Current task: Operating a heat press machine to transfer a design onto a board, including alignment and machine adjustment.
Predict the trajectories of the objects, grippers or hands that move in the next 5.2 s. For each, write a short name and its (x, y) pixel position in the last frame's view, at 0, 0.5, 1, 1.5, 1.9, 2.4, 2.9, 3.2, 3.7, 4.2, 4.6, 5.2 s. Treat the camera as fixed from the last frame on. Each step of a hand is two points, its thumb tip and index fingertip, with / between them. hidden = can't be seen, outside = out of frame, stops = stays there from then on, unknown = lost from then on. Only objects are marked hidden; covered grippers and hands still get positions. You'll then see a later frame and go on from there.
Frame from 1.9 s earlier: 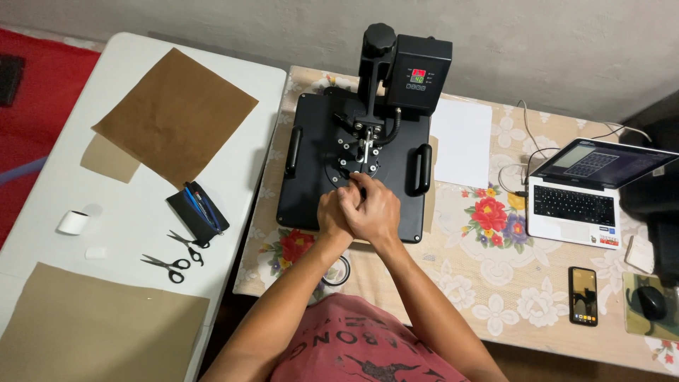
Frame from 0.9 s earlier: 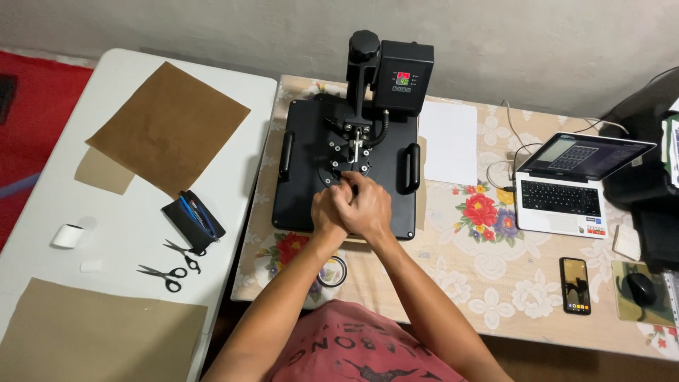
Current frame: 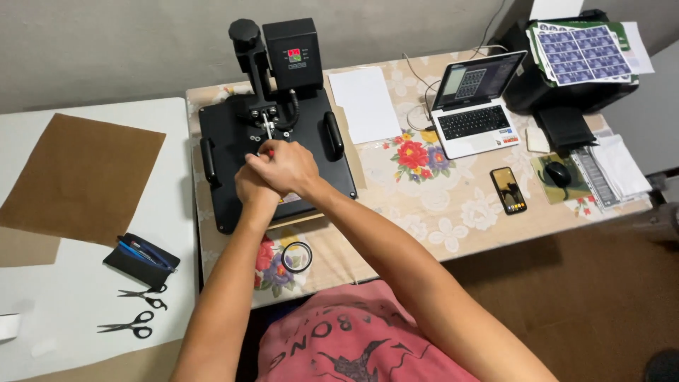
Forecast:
black swing-away heat press: (274, 138) (275, 150) (267, 155) (267, 139) (277, 138) (278, 136) (278, 133) (275, 132) (265, 137) (219, 131) (198, 117) (193, 114)
left hand: (282, 164)/(274, 166) (277, 155)/(266, 151) (303, 171)/(277, 153) (297, 142)/(269, 132) (291, 90)/(258, 89) (264, 30)/(239, 36) (261, 14)/(237, 12) (260, 12)/(238, 18) (202, 96)/(183, 91) (247, 201)/(230, 194) (223, 177)/(210, 175) (201, 175)/(189, 171)
right hand: (246, 158)/(260, 157) (240, 161)/(259, 139) (324, 201)/(340, 174) (336, 172)/(350, 152) (337, 159)/(344, 144) (341, 151)/(340, 145) (340, 150)/(341, 141) (337, 149)/(341, 137) (327, 162)/(335, 148) (268, 199)/(277, 177) (206, 192)/(219, 177) (285, 225)/(285, 214)

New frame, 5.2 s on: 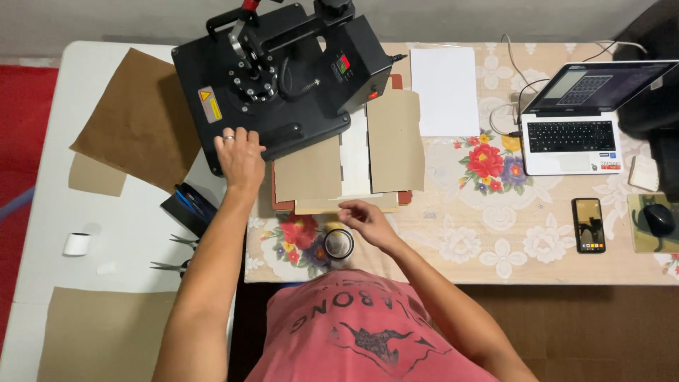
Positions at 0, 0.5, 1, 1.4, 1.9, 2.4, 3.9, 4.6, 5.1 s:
black swing-away heat press: (267, 83) (270, 62) (285, 96) stops
tan cardboard sheet: (396, 141) (396, 141) (404, 144) (427, 151) (471, 193) (472, 215) (490, 233) hidden hidden
tan cardboard sheet: (308, 172) (308, 172) (312, 166) (313, 169) (316, 170) (315, 168) (473, 250) (473, 217) (473, 217)
left hand: (263, 146)/(252, 141) (232, 120)/(216, 110) (277, 172)/(262, 175) (284, 188)/(273, 186) (293, 198)/(271, 184) (289, 203)/(280, 187) (452, 264)/(453, 252) (363, 266)/(355, 262) (345, 224)/(337, 219)
right hand: (339, 219)/(340, 205) (427, 194)/(433, 197) (431, 178)/(429, 186) (461, 182)/(462, 186) (500, 223)/(498, 227) (496, 251)/(495, 251) (465, 248)/(463, 245) (504, 210)/(530, 203) (394, 209)/(391, 205)

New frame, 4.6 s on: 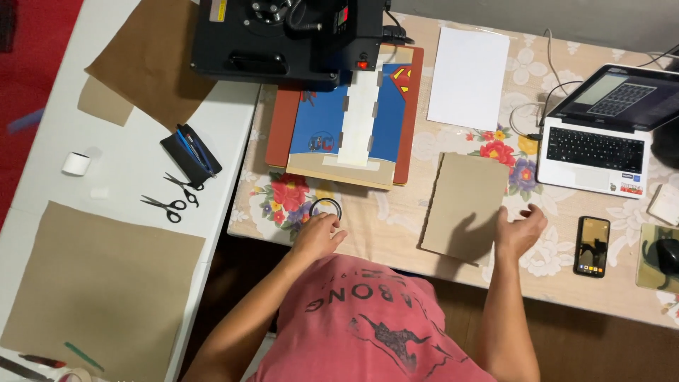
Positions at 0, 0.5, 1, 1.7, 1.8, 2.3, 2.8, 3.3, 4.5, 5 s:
left hand: (343, 235)/(337, 229) (334, 190)/(328, 184) (336, 172)/(323, 164) (332, 172)/(321, 166) (333, 172)/(323, 166) (332, 170)/(324, 166) (330, 176)/(323, 168) (330, 178)/(322, 169) (339, 159)/(339, 151) (333, 153)/(338, 144)
right hand: (502, 209)/(532, 205) (386, 183)/(385, 179) (373, 175)/(381, 166) (375, 171)/(379, 166) (375, 171)/(379, 167) (374, 169)/(375, 167) (376, 169)/(380, 170) (373, 168)/(378, 168) (377, 141)/(383, 131) (381, 142)/(384, 129)

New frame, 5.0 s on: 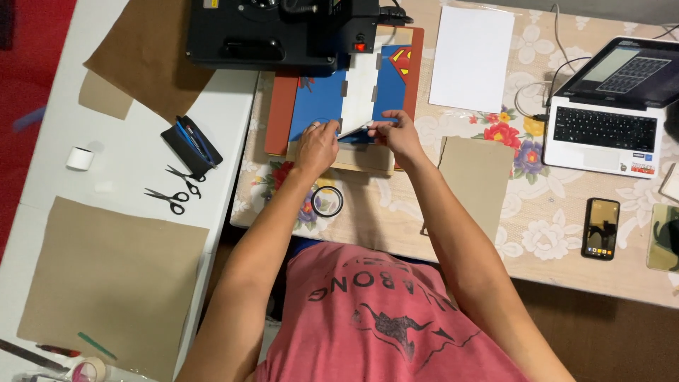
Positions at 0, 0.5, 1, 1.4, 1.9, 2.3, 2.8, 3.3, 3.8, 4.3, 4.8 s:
white transfer paper strip: (360, 97) (358, 93) (359, 88) (356, 84) (355, 77) (353, 78) (352, 80) (351, 74) (349, 71) (349, 63) (350, 65)
small piece of tape: hidden hidden hidden hidden hidden hidden hidden hidden (387, 124) (433, 183) (444, 200)
left hand: (332, 140)/(337, 130) (331, 122)/(337, 110) (329, 102)/(330, 93) (327, 84)/(332, 82) (328, 64)/(333, 64) (321, 70)/(328, 67) (322, 80)/(326, 74) (318, 68)/(324, 60) (316, 63)/(321, 53) (312, 49)/(319, 41) (309, 50)/(320, 45)
right hand: (380, 126)/(384, 113) (390, 134)/(395, 118) (378, 162)/(383, 150) (373, 153)/(377, 147) (379, 157)/(381, 154) (373, 137)/(377, 133) (360, 130)/(378, 119) (365, 130)/(377, 122) (383, 128)/(390, 120) (437, 188)/(437, 179) (446, 205)/(448, 198)

